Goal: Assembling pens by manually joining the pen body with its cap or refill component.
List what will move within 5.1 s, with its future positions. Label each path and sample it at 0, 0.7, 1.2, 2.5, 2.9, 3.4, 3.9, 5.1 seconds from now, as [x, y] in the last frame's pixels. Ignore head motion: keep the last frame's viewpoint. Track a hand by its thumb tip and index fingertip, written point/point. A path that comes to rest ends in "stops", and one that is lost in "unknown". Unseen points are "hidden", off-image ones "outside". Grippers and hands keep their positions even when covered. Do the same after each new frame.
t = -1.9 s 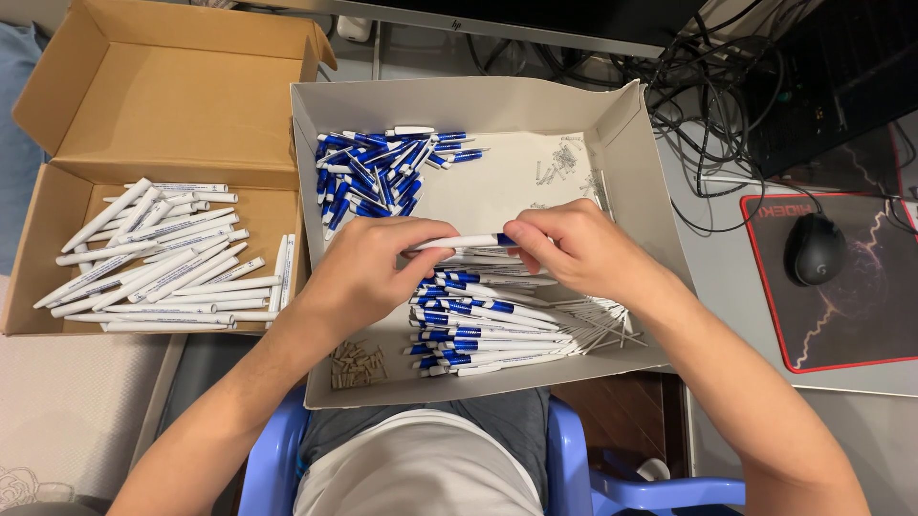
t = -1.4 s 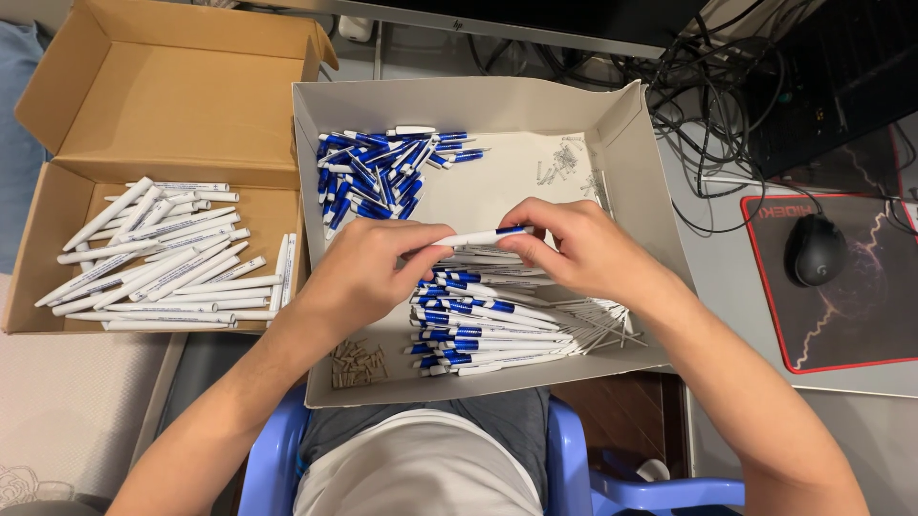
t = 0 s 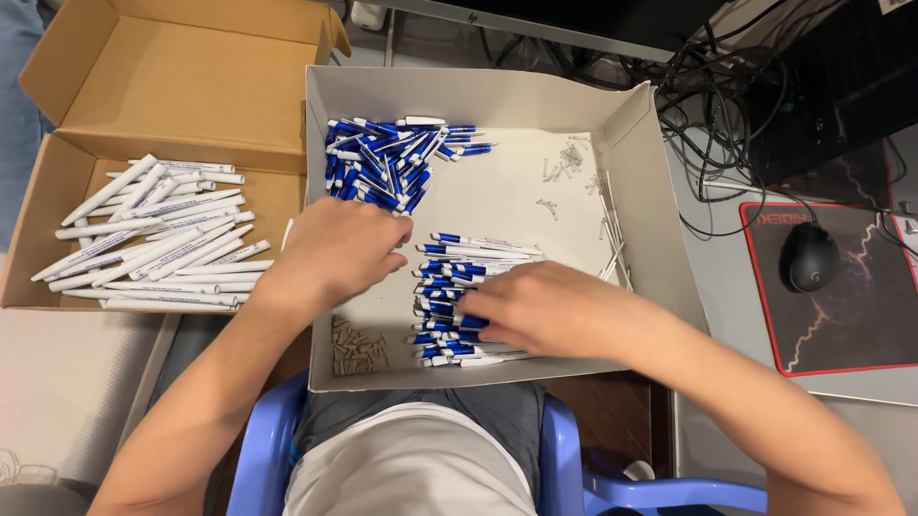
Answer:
thin white ink refill: hidden hidden hidden [453, 216] [451, 235] [469, 226] [470, 227] [480, 231]
left hand: [395, 256]/[390, 248] [391, 262]/[385, 248] [391, 265]/[385, 250] [452, 209]/[462, 227] [458, 238]/[449, 252] [458, 227]/[459, 255] [461, 228]/[459, 257] [462, 241]/[475, 252]
right hand: [480, 330]/[471, 314] [588, 261]/[588, 264] [604, 274]/[605, 274] [553, 236]/[554, 235] [555, 252]/[555, 254] [528, 193]/[511, 191] [515, 217]/[507, 217] [501, 228]/[495, 237]

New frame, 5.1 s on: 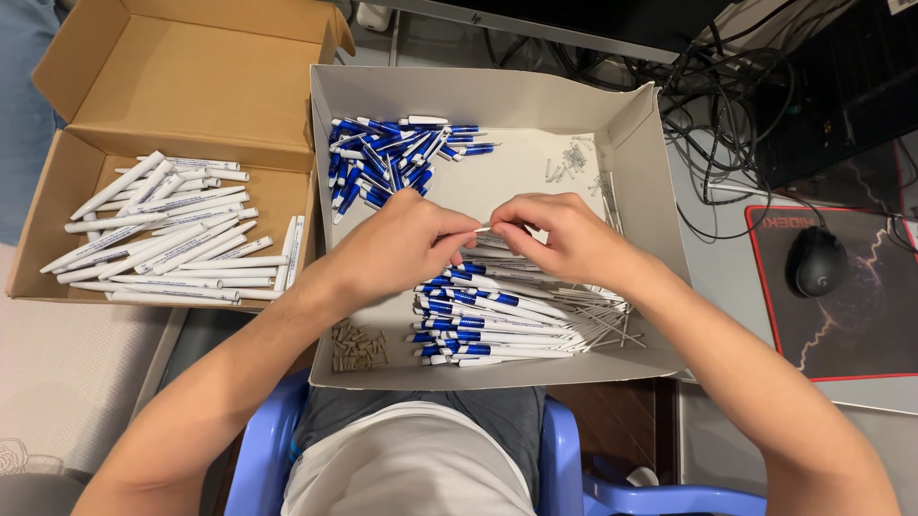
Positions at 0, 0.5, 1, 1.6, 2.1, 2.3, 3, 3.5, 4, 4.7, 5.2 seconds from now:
thin white ink refill: [480, 229] [494, 222] [502, 182] [522, 177] [536, 179] [531, 187] [503, 200] [498, 212] hidden hidden hidden
white pen barrel: hidden hidden hidden hidden hidden [296, 127] [456, 205] [462, 216] [471, 221] [454, 188] [451, 186]
left hand: [462, 239]/[476, 251] [477, 238]/[484, 252] [284, 114]/[290, 120] [283, 267]/[274, 250] [279, 212]/[273, 220] [305, 127]/[295, 114] [464, 211]/[476, 196] [468, 221]/[478, 208] [467, 230]/[477, 219] [459, 208]/[484, 187] [450, 201]/[472, 162]
right hand: [501, 226]/[495, 235] [498, 227]/[481, 222] [523, 191]/[513, 181] [536, 167]/[529, 175] [549, 160]/[550, 134] [538, 166]/[543, 161] [513, 195]/[501, 197] [513, 217]/[484, 201] [508, 217]/[488, 188] [526, 183]/[515, 180] [495, 166]/[490, 149]

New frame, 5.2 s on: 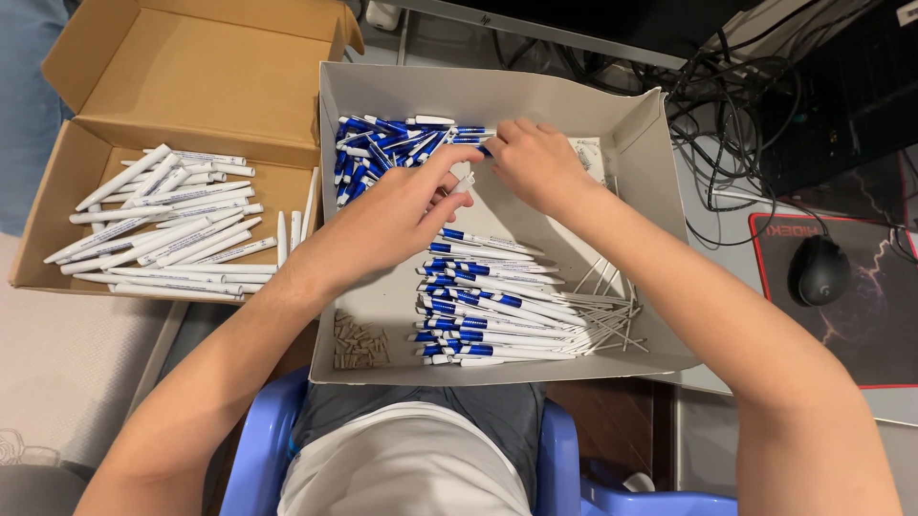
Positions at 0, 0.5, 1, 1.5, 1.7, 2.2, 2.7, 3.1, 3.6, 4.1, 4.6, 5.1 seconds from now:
white pen barrel: [459, 186] [444, 170] [429, 164] [421, 159] [420, 159] [426, 166] [444, 189] [446, 190] [447, 191] [448, 193] [455, 187] [465, 189]
blue pen cap with white clip: [485, 151] [496, 152] [442, 172] [437, 162] [437, 163] [440, 175] [467, 198] [467, 200] [468, 201] [468, 203] [493, 192] [516, 181]
left hand: [457, 201]/[480, 162] [445, 189]/[463, 182] [450, 182]/[452, 167] [444, 176]/[441, 162] [445, 174]/[442, 161] [449, 189]/[447, 174] [463, 210]/[472, 196] [463, 214]/[472, 202] [462, 215]/[471, 204] [465, 215]/[472, 204] [476, 212]/[482, 192] [463, 195]/[496, 167]
right hand: [501, 167]/[496, 151] [500, 156]/[498, 147] [489, 198]/[487, 199] [394, 329]/[396, 312] [376, 326]/[383, 319] [462, 246]/[459, 242] [498, 190]/[482, 178] [500, 188]/[481, 178] [498, 193]/[482, 176] [494, 201]/[485, 197] [505, 197]/[507, 183] [518, 187]/[505, 173]

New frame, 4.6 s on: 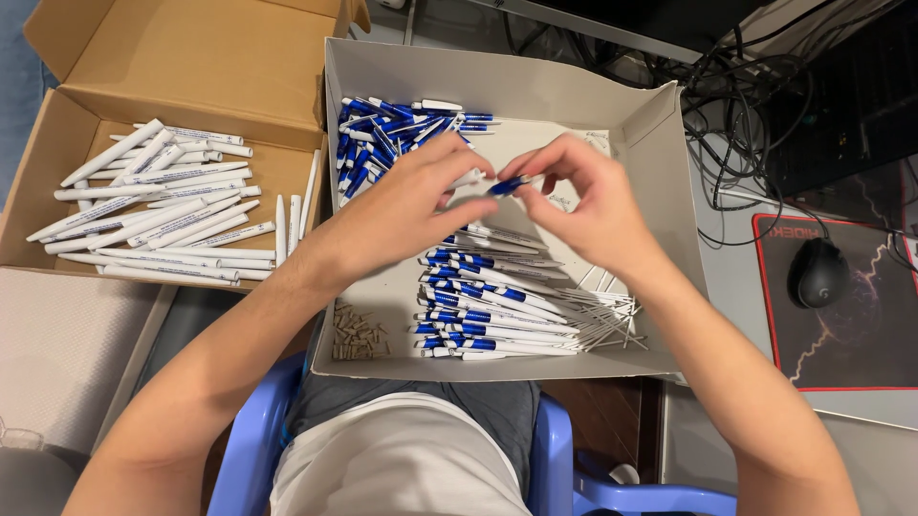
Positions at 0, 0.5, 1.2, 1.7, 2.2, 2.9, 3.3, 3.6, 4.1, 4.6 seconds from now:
white pen barrel: [466, 178] [477, 179] [470, 191] [465, 199] [468, 199] [469, 203] [464, 198] [468, 203] stops
blue pen cap with white clip: [509, 185] [534, 174] [520, 187] [516, 197] stops
left hand: [487, 205]/[493, 184] [474, 186]/[509, 158] [480, 198]/[503, 185] [483, 204]/[498, 198] [487, 201]/[503, 194] [485, 205]/[499, 202] [480, 202]/[494, 196] [476, 211]/[491, 193] [483, 214]/[487, 208] [482, 216]/[494, 191]
right hand: [517, 190]/[520, 175] [531, 179]/[519, 165] [518, 191]/[502, 173] [513, 202]/[508, 190] [519, 192]/[514, 182] [516, 194]/[508, 216] [527, 207]/[515, 190] [522, 206]/[510, 210] [519, 189]/[520, 237] [522, 203]/[514, 202]

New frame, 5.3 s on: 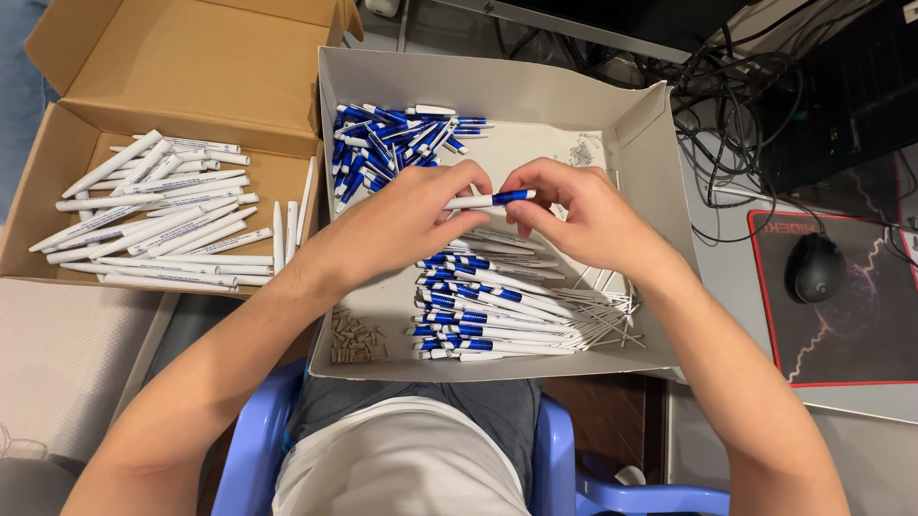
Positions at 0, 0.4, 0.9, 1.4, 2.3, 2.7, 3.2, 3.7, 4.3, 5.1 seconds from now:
white pen barrel: [465, 202] [465, 205] [465, 209] [467, 208] [467, 209] [467, 210] [466, 210] [465, 209] [468, 211] [496, 204]
blue pen cap with white clip: [512, 196] [505, 202] [505, 206] [512, 204] [504, 206] [512, 204] [511, 206] [512, 204] [508, 206] [534, 154]
left hand: [473, 218]/[482, 200] [474, 213]/[485, 203] [477, 215]/[490, 200] [477, 221]/[485, 208] [478, 214]/[489, 204] [477, 223]/[477, 215] [475, 217]/[481, 207] [476, 216]/[486, 206] [477, 224]/[476, 215] [490, 208]/[492, 232]
right hand: [516, 209]/[507, 198] [510, 195]/[499, 213] [513, 195]/[514, 229] [507, 206]/[503, 206] [515, 200]/[517, 230] [507, 211]/[505, 209] [508, 213]/[502, 197] [505, 213]/[494, 189] [514, 202]/[509, 215] [527, 162]/[509, 148]

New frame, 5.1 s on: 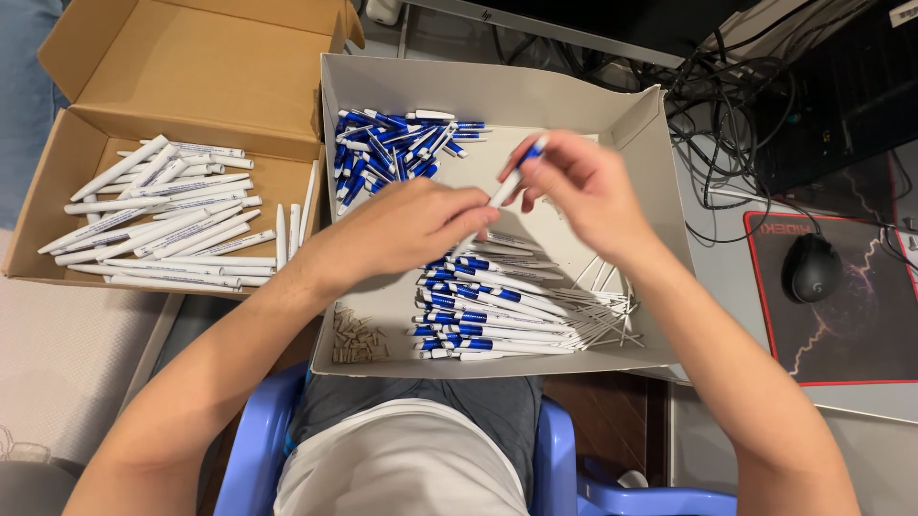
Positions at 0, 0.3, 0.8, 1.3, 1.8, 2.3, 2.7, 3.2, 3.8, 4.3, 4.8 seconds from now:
white pen barrel: [495, 204] [552, 223] [539, 288] [534, 303] [529, 317] [532, 353] stops
blue pen cap with white clip: [532, 153] [556, 143] [501, 230] [488, 252] [476, 272] [481, 358] stops
thin white ink refill: hidden hidden hidden hidden hidden hidden hidden [587, 278] [582, 251] [582, 174] [551, 201]
left hand: [489, 206]/[491, 230] [439, 192]/[439, 199] [387, 286]/[382, 290] [387, 302]/[376, 319] [382, 294]/[375, 313] [393, 293]/[387, 298] [405, 270]/[401, 273] [427, 225]/[442, 229] [423, 224]/[435, 222] [380, 247]/[382, 259] [381, 259]/[383, 259]
right hand: [525, 161]/[508, 148] [557, 152]/[540, 121] [497, 238]/[474, 198] [474, 328]/[458, 315] [481, 289]/[466, 268] [473, 307]/[465, 291] [599, 231]/[594, 232] [594, 280]/[589, 276] [613, 249]/[610, 249] [603, 192]/[602, 186] [555, 214]/[565, 207]

